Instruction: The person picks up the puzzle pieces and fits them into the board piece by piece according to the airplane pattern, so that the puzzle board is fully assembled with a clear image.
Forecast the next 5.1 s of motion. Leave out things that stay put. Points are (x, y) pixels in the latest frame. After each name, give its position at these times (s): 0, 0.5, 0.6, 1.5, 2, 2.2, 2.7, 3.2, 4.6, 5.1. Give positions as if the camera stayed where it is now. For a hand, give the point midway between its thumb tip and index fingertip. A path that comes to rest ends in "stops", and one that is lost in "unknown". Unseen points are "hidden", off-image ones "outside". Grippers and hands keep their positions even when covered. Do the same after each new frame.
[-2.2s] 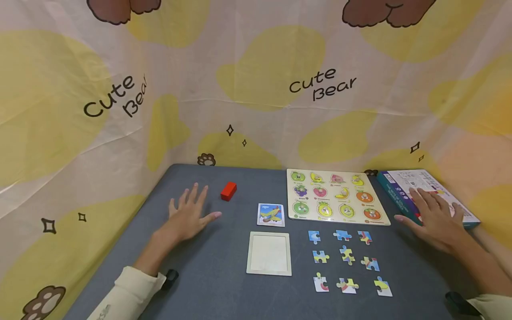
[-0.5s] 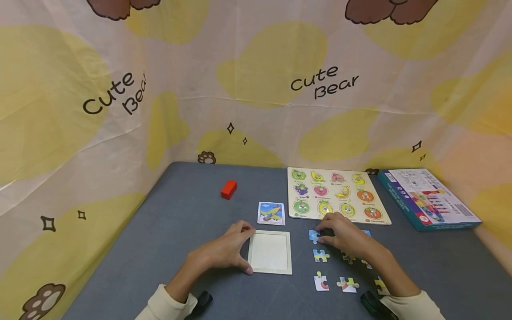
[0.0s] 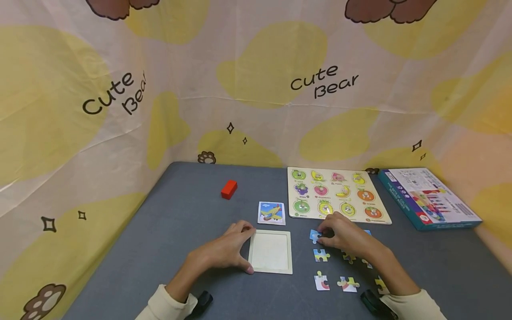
blue sky corner puzzle piece: (315, 236) (306, 235) (302, 234) (266, 238) (259, 239) stops
right hand: (315, 239) (307, 238) (302, 238) (266, 239) (260, 241) (260, 240) (259, 239) (266, 239) (340, 233) (343, 236)

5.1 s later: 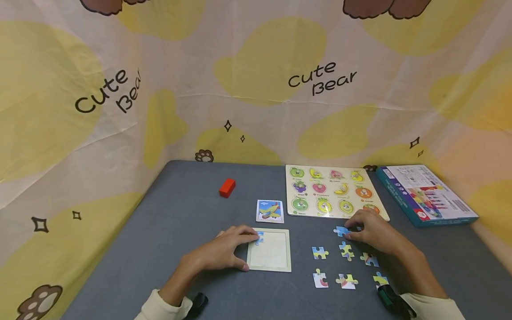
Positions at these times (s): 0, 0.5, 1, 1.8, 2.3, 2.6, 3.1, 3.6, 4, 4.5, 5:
blue sky edge puzzle piece: (342, 231) (341, 230) (323, 228) (284, 236) (271, 237) stops
right hand: (341, 234) (340, 235) (324, 234) (284, 239) (271, 240) (268, 239) stops

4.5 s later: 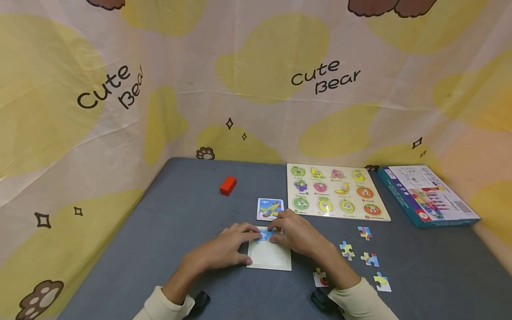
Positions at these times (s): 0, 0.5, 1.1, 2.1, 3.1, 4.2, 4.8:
blue corner puzzle piece with red airplane tail: (365, 232) (365, 232) hidden (366, 232) (366, 235) (315, 231) (289, 235)
right hand: (267, 237) (267, 237) (314, 229) (364, 233) (364, 238) (314, 234) (288, 237)

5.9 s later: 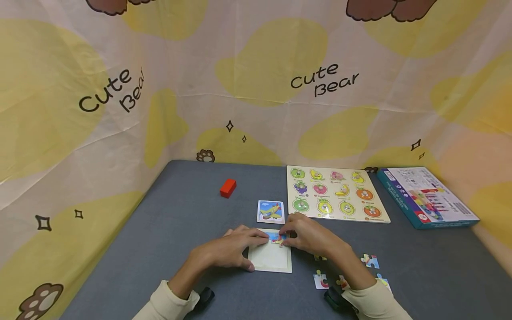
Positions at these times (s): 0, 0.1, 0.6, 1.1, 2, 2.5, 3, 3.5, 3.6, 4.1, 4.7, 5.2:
blue and yellow edge puzzle piece: (319, 257) (319, 257) (319, 257) (319, 257) (319, 257) (321, 254) (321, 253) (313, 250) (308, 248) (280, 248) (262, 250) (258, 250)
right hand: (278, 241) (279, 241) (278, 240) (278, 240) (310, 248) (319, 257) (319, 259) (311, 254) (308, 252) (282, 249) (262, 250) (257, 252)

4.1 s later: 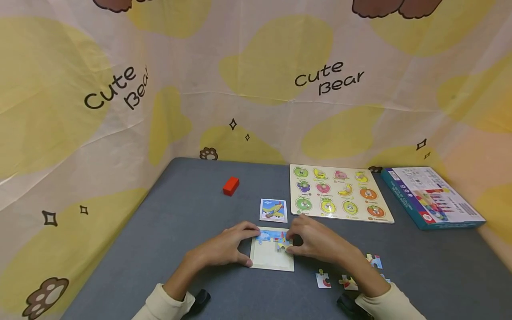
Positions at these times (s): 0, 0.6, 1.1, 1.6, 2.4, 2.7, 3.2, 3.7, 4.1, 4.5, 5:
blue and yellow edge puzzle piece: (282, 247) (264, 248) stops
right hand: (284, 248) (265, 248) (260, 250) (260, 249) (261, 248) (260, 247) (266, 246) (305, 245) (337, 249) (348, 255) (349, 256)

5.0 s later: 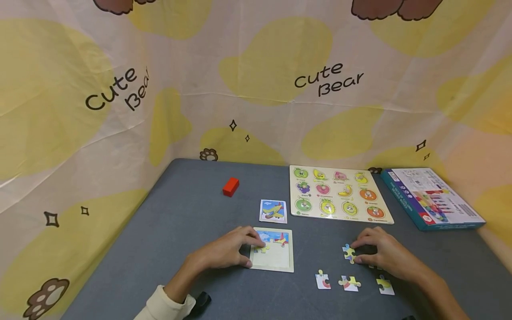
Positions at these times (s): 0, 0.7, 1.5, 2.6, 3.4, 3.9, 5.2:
yellow and blue airplane body puzzle piece: (350, 252) (350, 252) (317, 241) (274, 248) stops
right hand: (349, 257) (349, 257) (316, 246) (275, 248) (270, 250) (269, 250) (319, 246)

